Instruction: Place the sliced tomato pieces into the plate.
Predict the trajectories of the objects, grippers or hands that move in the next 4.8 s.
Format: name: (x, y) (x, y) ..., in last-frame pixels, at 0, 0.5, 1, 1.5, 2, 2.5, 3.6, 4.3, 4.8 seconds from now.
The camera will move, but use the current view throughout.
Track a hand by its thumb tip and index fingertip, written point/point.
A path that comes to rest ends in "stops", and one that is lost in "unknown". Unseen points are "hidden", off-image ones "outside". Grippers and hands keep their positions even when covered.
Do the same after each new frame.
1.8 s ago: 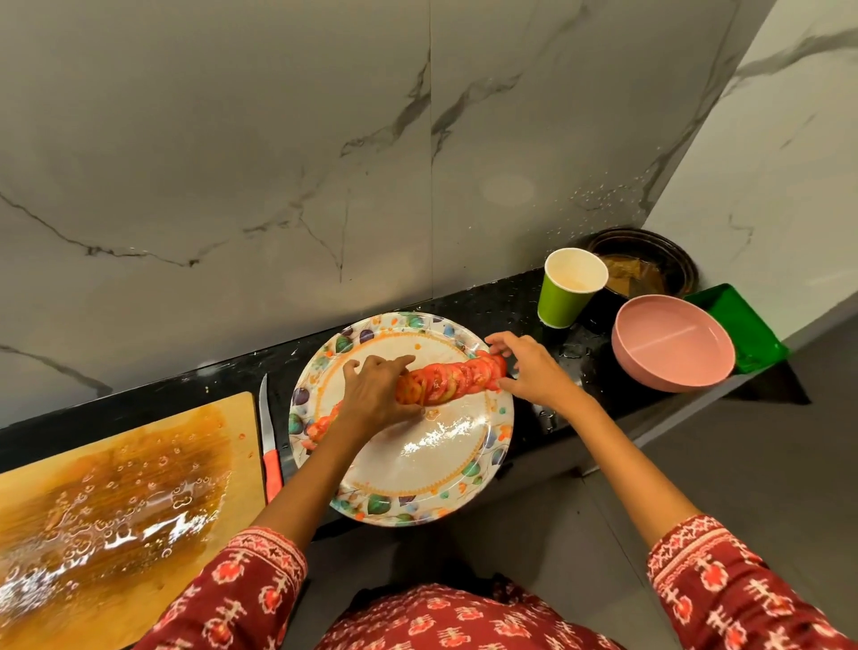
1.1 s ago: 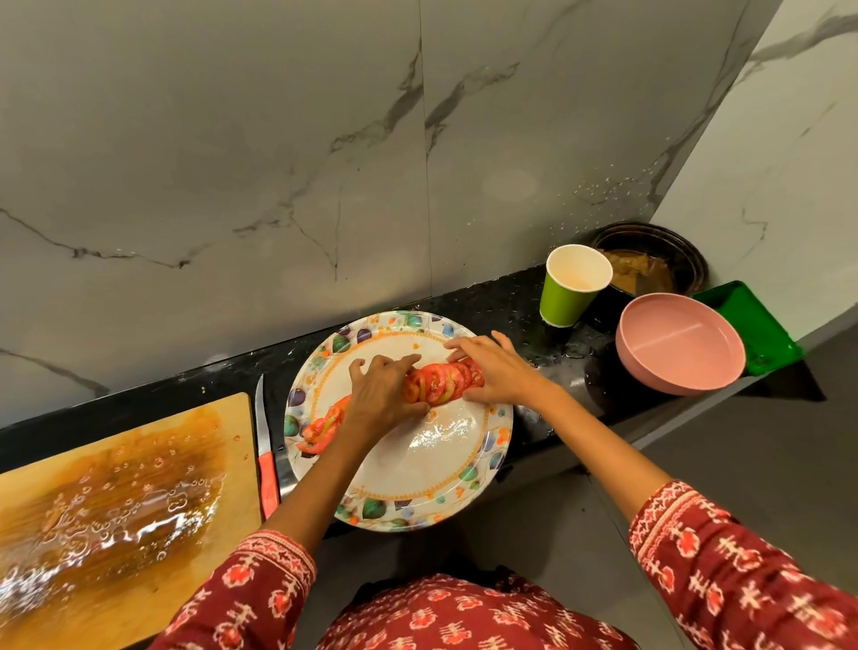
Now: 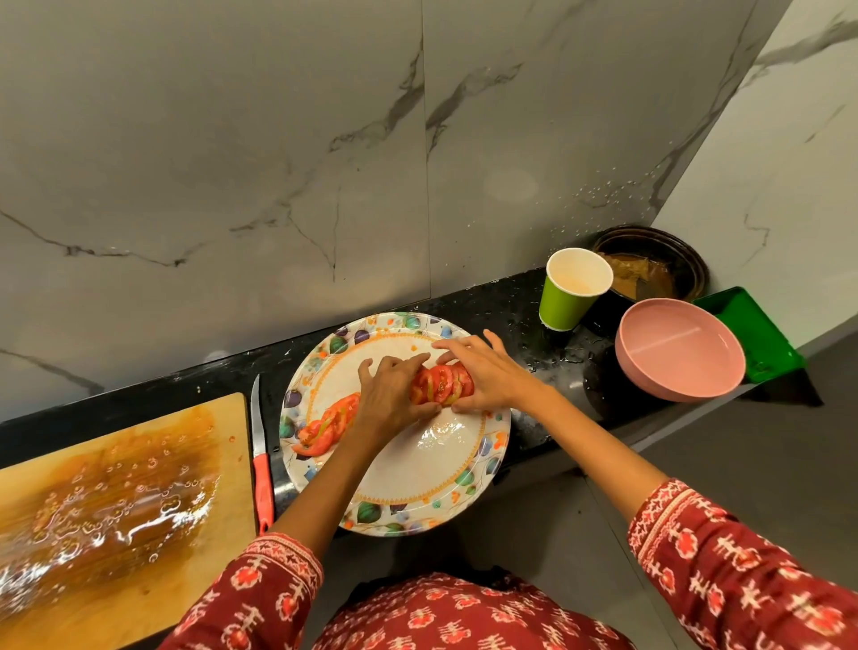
row of sliced tomatoes: (420, 389) (416, 388) (401, 393) (392, 403) (396, 399) (363, 406) (363, 410) (412, 392) (373, 405)
left hand: (444, 399)/(428, 349) (437, 396)/(422, 348) (410, 386)/(385, 343) (317, 452)/(306, 402) (332, 443)/(327, 404) (330, 433)/(324, 401) (319, 435)/(321, 403) (305, 442)/(305, 407) (332, 447)/(319, 394)
right hand: (447, 405)/(432, 343) (434, 399)/(424, 341) (422, 401)/(412, 352) (387, 412)/(376, 360) (395, 407)/(388, 357) (356, 413)/(345, 383) (349, 399)/(341, 373) (343, 438)/(337, 412) (361, 426)/(355, 383)

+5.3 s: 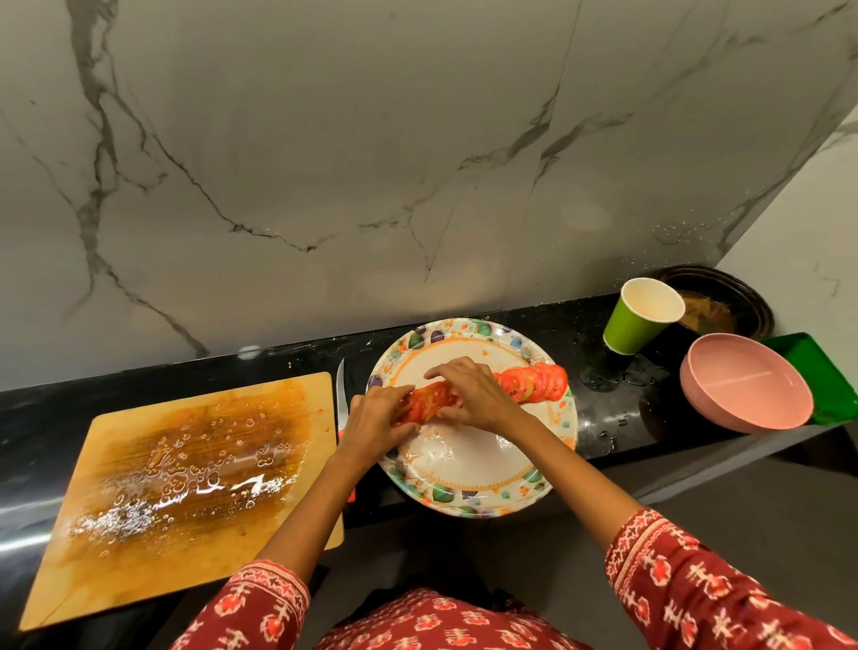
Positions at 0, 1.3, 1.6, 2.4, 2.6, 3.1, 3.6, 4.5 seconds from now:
row of sliced tomatoes: (442, 398) (479, 391) (482, 390) (446, 398) (452, 396) (461, 397) (464, 397) (474, 394)
left hand: (418, 423)/(410, 379) (375, 406)/(386, 392) (378, 406)/(390, 391) (419, 418)/(410, 379) (420, 418)/(410, 381) (422, 416)/(409, 382) (456, 414)/(441, 365) (467, 417)/(455, 363)
right hand: (434, 408)/(426, 373) (389, 400)/(394, 398) (398, 396)/(406, 390) (437, 409)/(429, 376) (440, 408)/(433, 369) (449, 413)/(441, 367) (454, 419)/(448, 358) (479, 413)/(473, 350)

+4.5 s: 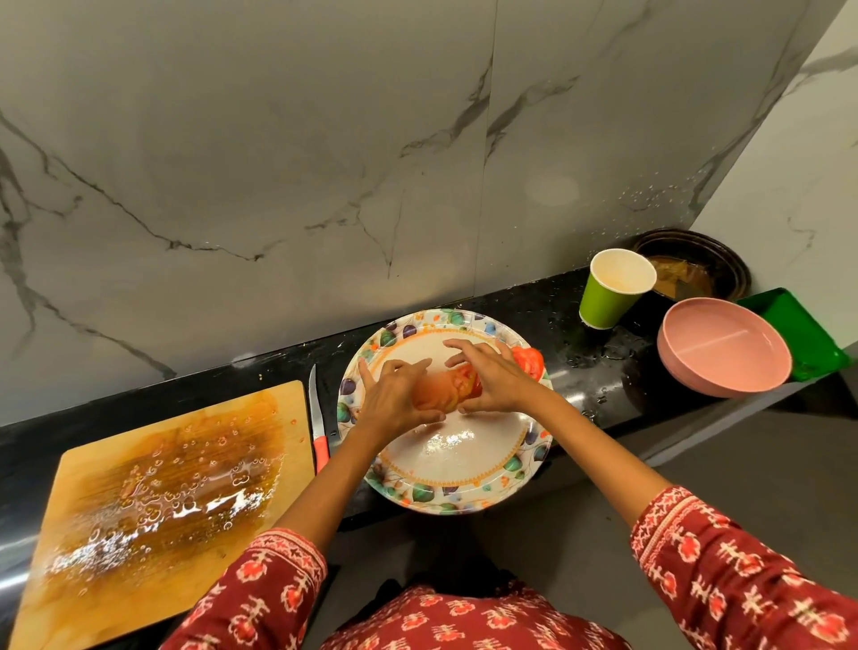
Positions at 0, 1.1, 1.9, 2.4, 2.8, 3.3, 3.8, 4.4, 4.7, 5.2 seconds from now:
row of sliced tomatoes: (449, 387) (443, 386) (456, 380) (458, 375) (462, 372) (483, 372) (481, 377) (479, 375) (482, 371) (444, 384)
left hand: (444, 412)/(428, 357) (451, 401)/(433, 350) (466, 396)/(453, 349) (476, 392)/(462, 340) (483, 386)/(470, 334) (503, 384)/(488, 334) (501, 389)/(484, 340) (497, 386)/(481, 337) (505, 384)/(492, 335) (538, 378)/(522, 325)
right hand: (455, 407)/(443, 342) (455, 399)/(445, 344) (470, 391)/(465, 341) (475, 387)/(470, 335) (484, 373)/(478, 329) (500, 378)/(496, 328) (533, 379)/(523, 327) (531, 381)/(519, 328) (518, 382)/(505, 326) (533, 378)/(522, 321)

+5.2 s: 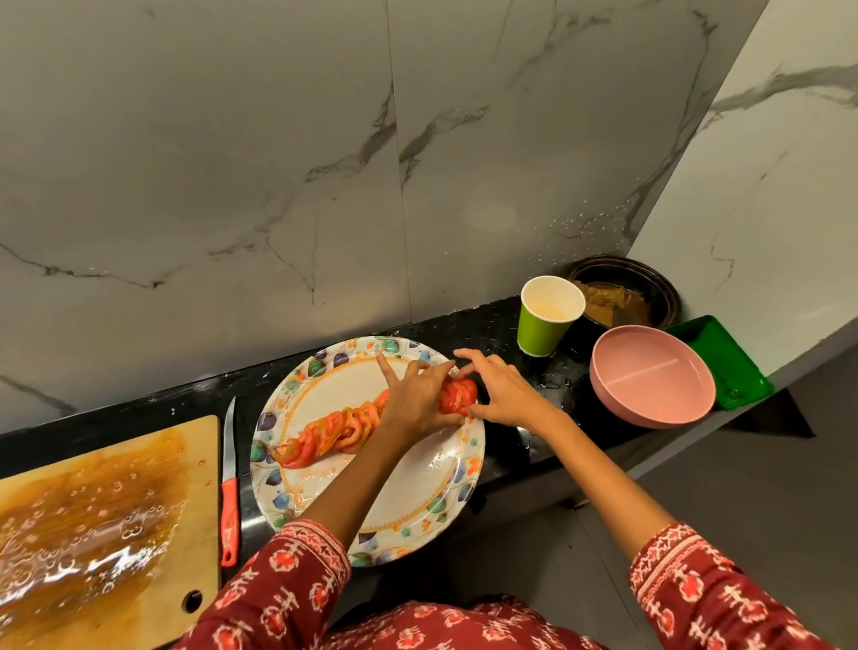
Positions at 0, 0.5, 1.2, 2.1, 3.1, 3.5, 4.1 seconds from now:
left hand: (469, 410)/(455, 354) (472, 399)/(458, 364) (296, 424)/(297, 404) (287, 479)/(279, 467) (300, 452)/(278, 409) (300, 457)/(271, 418) (405, 426)/(385, 365)
right hand: (465, 410)/(454, 350) (468, 404)/(459, 348) (467, 379)/(463, 364) (464, 394)/(456, 389) (428, 403)/(433, 376) (392, 430)/(394, 363) (399, 422)/(401, 357)

